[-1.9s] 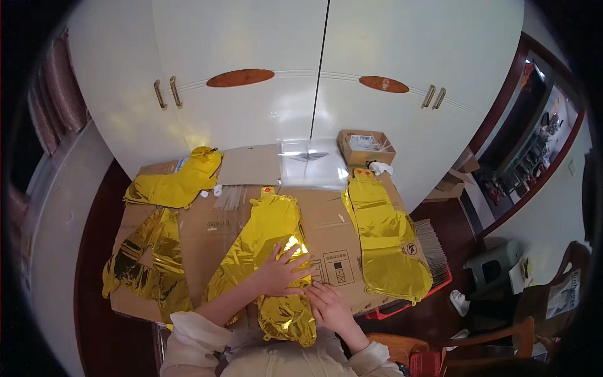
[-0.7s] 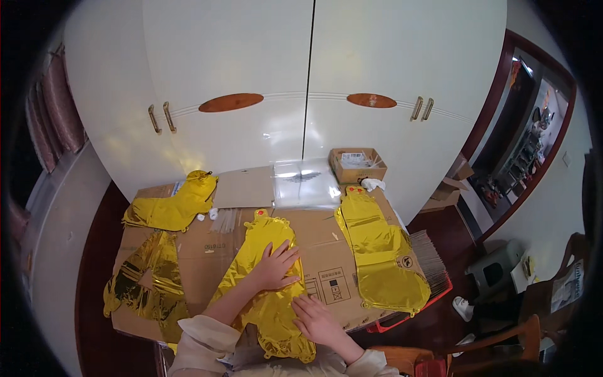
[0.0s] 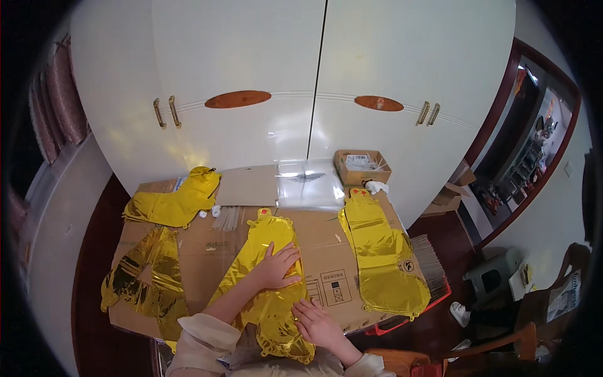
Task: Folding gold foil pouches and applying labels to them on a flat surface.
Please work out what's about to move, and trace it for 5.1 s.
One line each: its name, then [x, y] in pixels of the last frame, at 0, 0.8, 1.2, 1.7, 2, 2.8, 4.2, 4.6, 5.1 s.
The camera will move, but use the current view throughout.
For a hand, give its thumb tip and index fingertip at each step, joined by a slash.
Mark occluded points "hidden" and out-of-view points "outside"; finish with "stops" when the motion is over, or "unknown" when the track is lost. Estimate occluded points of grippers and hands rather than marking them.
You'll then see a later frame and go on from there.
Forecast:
left hand: [300, 278]/[298, 256] [298, 274]/[296, 237] unknown
right hand: [299, 323]/[295, 309] [299, 323]/[295, 310] [313, 280]/[306, 271] [317, 279]/[302, 272] [322, 296]/[307, 289] [331, 316]/[313, 313] [307, 290]/[303, 277] [298, 277]/[302, 258] [299, 276]/[305, 257]

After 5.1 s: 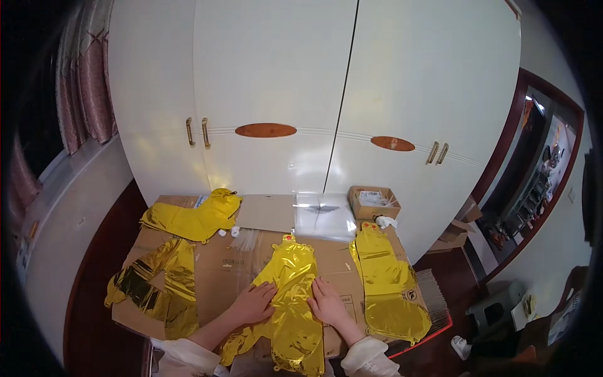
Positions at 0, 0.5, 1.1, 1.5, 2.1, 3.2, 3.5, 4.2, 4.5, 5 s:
left hand: [273, 309]/[274, 288] [272, 307]/[273, 290] [275, 308]/[275, 292] [275, 308]/[275, 292] [277, 308]/[279, 290] [277, 313]/[278, 292] [278, 313]/[278, 292] [307, 278]/[314, 267] [306, 280]/[313, 264] [311, 289]/[313, 263]
right hand: [308, 298]/[315, 281] [308, 261]/[312, 252] [305, 250]/[309, 244] [302, 252]/[306, 243] [303, 248]/[305, 242] [315, 291]/[316, 277] [315, 291]/[316, 277] [312, 292]/[313, 277] [314, 301]/[312, 286] [325, 333]/[318, 319]

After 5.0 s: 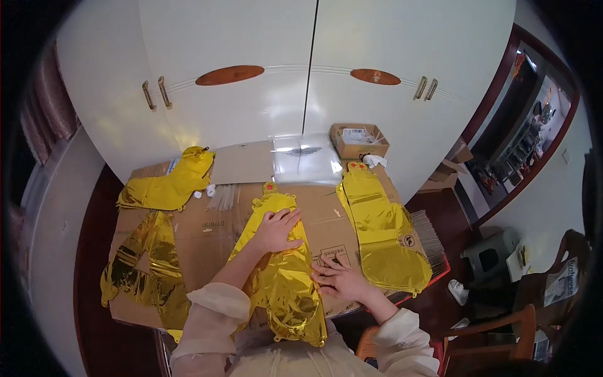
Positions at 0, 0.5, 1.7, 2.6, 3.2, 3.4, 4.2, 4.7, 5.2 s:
left hand: [301, 243]/[299, 213] [289, 230]/[282, 204] [284, 305]/[274, 290] [294, 300]/[291, 288] [261, 260]/[256, 237] [266, 257]/[262, 232] [269, 258]/[264, 228] [269, 263]/[264, 227] unknown
right hand: [321, 290]/[312, 275] [317, 282]/[308, 269] [295, 261]/[289, 253] [300, 259]/[300, 249] [295, 268]/[292, 261] [295, 270]/[292, 264] [297, 272]/[294, 267] [297, 272]/[294, 267] [279, 294]/[268, 277]

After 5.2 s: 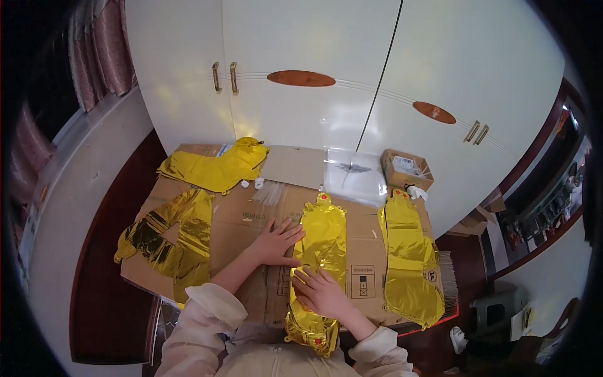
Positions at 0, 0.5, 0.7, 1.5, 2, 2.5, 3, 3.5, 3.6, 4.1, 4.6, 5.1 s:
right hand: [301, 298]/[295, 279] [296, 311]/[284, 299] [296, 313]/[284, 303] [319, 287]/[312, 272] [319, 288]/[311, 275] stops

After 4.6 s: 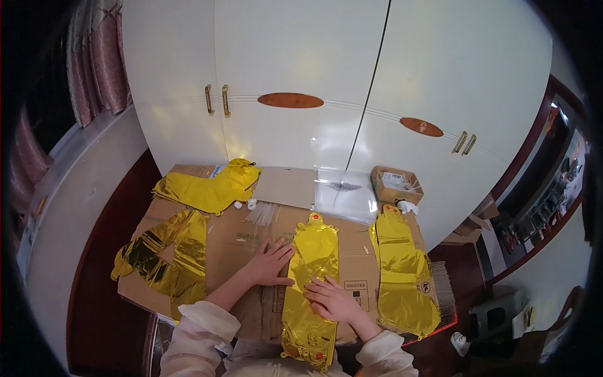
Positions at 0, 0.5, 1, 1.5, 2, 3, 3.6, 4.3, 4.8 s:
right hand: [314, 305]/[307, 293] [314, 305]/[307, 294] [314, 306]/[307, 295] [293, 318]/[284, 305] [290, 334]/[278, 324] [292, 335]/[277, 326] [329, 245]/[330, 233] [326, 244]/[325, 234] [341, 280]/[339, 264]

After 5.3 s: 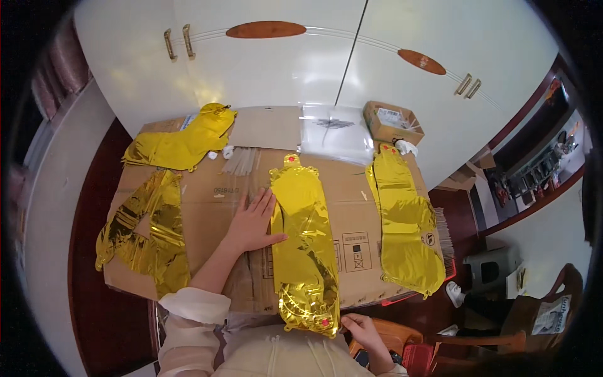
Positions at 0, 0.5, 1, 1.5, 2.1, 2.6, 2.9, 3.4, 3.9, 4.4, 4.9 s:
grey cardboard backing card: [266, 128] [266, 128] [266, 128] [266, 128] [266, 128] [266, 128] [266, 128] [267, 124] [264, 149] [296, 215] [295, 224]
right hand: [342, 319]/[338, 322] [339, 318]/[335, 321] [357, 312]/[354, 308] outside [308, 279]/[297, 262] [316, 236]/[312, 222] [329, 225]/[327, 213] [328, 225]/[327, 213] [344, 206]/[340, 197] [328, 222]/[330, 207] [331, 234]/[338, 212]

